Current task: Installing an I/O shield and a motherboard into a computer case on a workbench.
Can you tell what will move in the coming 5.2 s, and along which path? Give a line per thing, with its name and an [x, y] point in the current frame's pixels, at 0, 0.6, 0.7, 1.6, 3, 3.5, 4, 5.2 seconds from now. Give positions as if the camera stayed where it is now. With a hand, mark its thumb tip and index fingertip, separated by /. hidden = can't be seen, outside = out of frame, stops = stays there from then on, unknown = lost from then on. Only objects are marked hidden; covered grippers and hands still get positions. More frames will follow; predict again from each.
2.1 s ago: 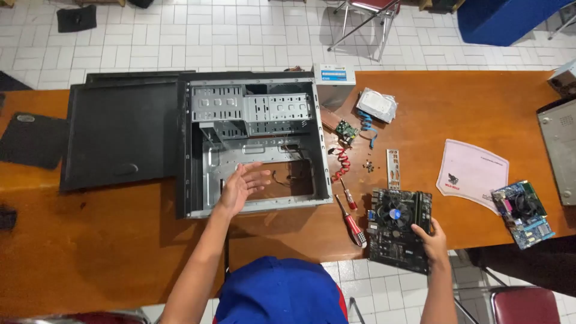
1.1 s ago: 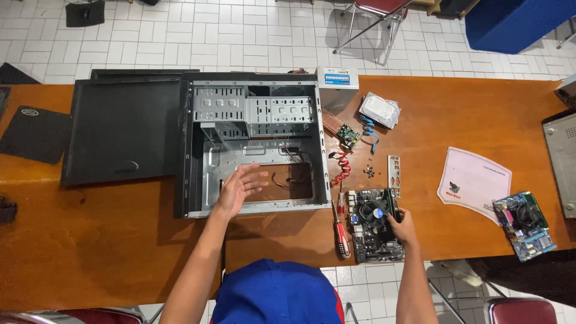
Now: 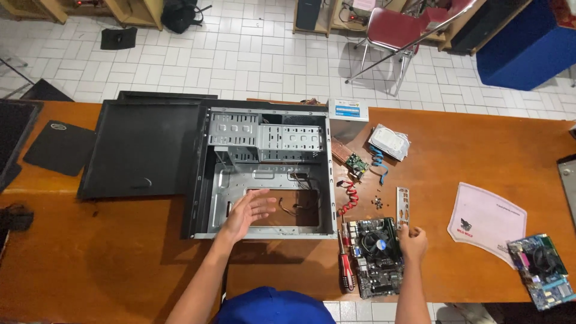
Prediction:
silver metal I/O shield: [402, 209] [404, 202] [404, 204] [348, 168] [259, 203] [262, 197] [260, 191] [247, 192]
left hand: [252, 191]/[269, 192] [250, 190]/[267, 189] [250, 190]/[267, 190] [262, 197]/[268, 194] [257, 200]/[263, 197] [246, 196]/[255, 191] [235, 188]/[240, 187] [237, 191]/[238, 188]
right hand: [405, 224]/[414, 228] [399, 214]/[407, 225] [400, 217]/[409, 221] [339, 188]/[345, 186] [261, 211]/[265, 195] [271, 202]/[270, 200] [286, 193]/[287, 193] [268, 209]/[272, 205]

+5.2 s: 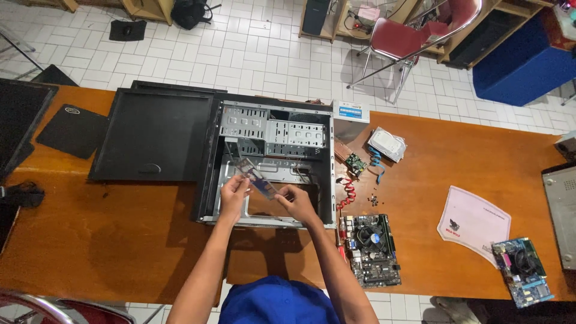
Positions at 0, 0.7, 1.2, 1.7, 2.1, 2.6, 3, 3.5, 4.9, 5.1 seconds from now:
silver metal I/O shield: [257, 179] [268, 187] [272, 191] [260, 199] [259, 203] [260, 201] [251, 204] [253, 219] stops
left hand: [247, 179]/[248, 176] [262, 185]/[263, 180] [267, 194]/[270, 187] [241, 197]/[247, 195] [249, 200]/[252, 200] [229, 230]/[235, 235] [231, 226]/[226, 216] [237, 226]/[238, 216] stops
right hand: [276, 196]/[280, 193] [281, 189]/[283, 177] [285, 185]/[282, 184] [275, 193]/[278, 195] [267, 199]/[265, 197] [269, 203]/[265, 201] [260, 202]/[259, 200] [262, 220]/[258, 218] stops

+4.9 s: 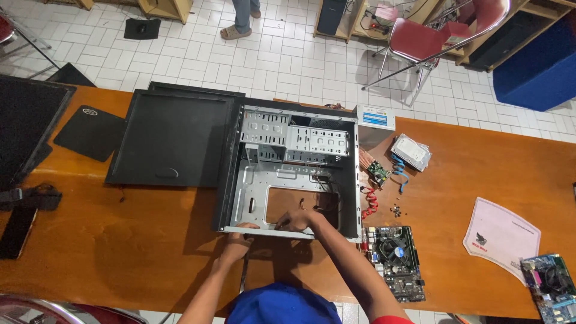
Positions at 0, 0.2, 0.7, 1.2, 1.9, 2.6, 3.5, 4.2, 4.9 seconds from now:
right hand: [279, 229]/[276, 228] [281, 229]/[276, 228] [284, 230]/[278, 228] [285, 229]/[282, 227] [287, 230]/[290, 230] [281, 229]/[294, 229] [285, 231]/[289, 231] [293, 230]/[304, 231] [298, 232]/[299, 235]

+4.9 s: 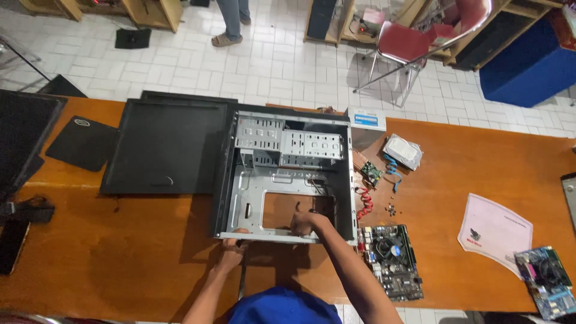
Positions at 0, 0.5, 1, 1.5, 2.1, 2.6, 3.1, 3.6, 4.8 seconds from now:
left hand: [250, 238]/[251, 237] [251, 236]/[249, 234] [247, 240]/[253, 230] [259, 238]/[260, 234] [261, 239]/[258, 238] [263, 242]/[260, 238] [262, 241]/[260, 239] [263, 240]/[259, 236] [257, 233]/[252, 221]
right hand: [294, 233]/[295, 236] [288, 233]/[300, 234] [284, 235]/[289, 230] [286, 232]/[283, 233] stops

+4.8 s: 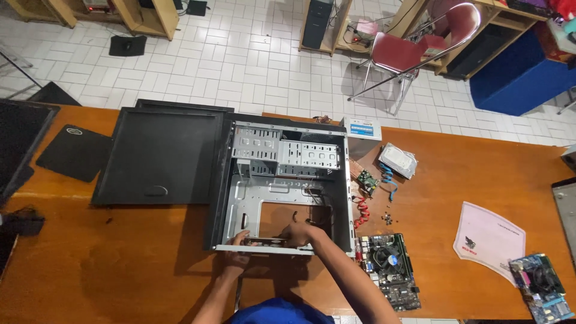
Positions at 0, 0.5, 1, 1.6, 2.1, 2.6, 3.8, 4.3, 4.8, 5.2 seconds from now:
silver metal I/O shield: [266, 240] [295, 171] [296, 173] [296, 172] [296, 174] [288, 179] [268, 240] stops
left hand: [256, 243]/[250, 231] [252, 242]/[248, 236] [252, 241]/[246, 239] [253, 241]/[247, 239] [252, 242]/[247, 240] [255, 250]/[248, 233] [241, 253]/[250, 238] [242, 253]/[249, 242] [250, 251]/[249, 247] [249, 249]/[249, 247]
right hand: [284, 245]/[285, 244] [307, 190]/[305, 184] [315, 187]/[309, 181] [316, 187]/[309, 181] [316, 187]/[309, 181] [306, 192]/[300, 187] [292, 241]/[284, 243] [288, 243]/[287, 246] [291, 245]/[291, 246] [276, 232]/[288, 239]

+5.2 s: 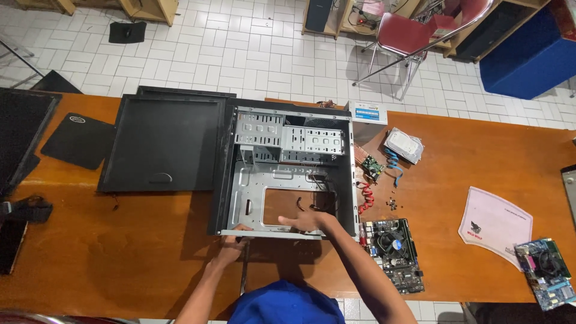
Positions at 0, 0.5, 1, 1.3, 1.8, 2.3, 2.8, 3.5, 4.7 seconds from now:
right hand: [278, 219]/[290, 226] [292, 247]/[300, 244] [291, 246]/[298, 248] [293, 248]/[302, 243] [291, 229]/[297, 231] [304, 227]/[295, 230] [305, 229]/[296, 234] [299, 204]/[291, 204] [283, 231]/[282, 230]

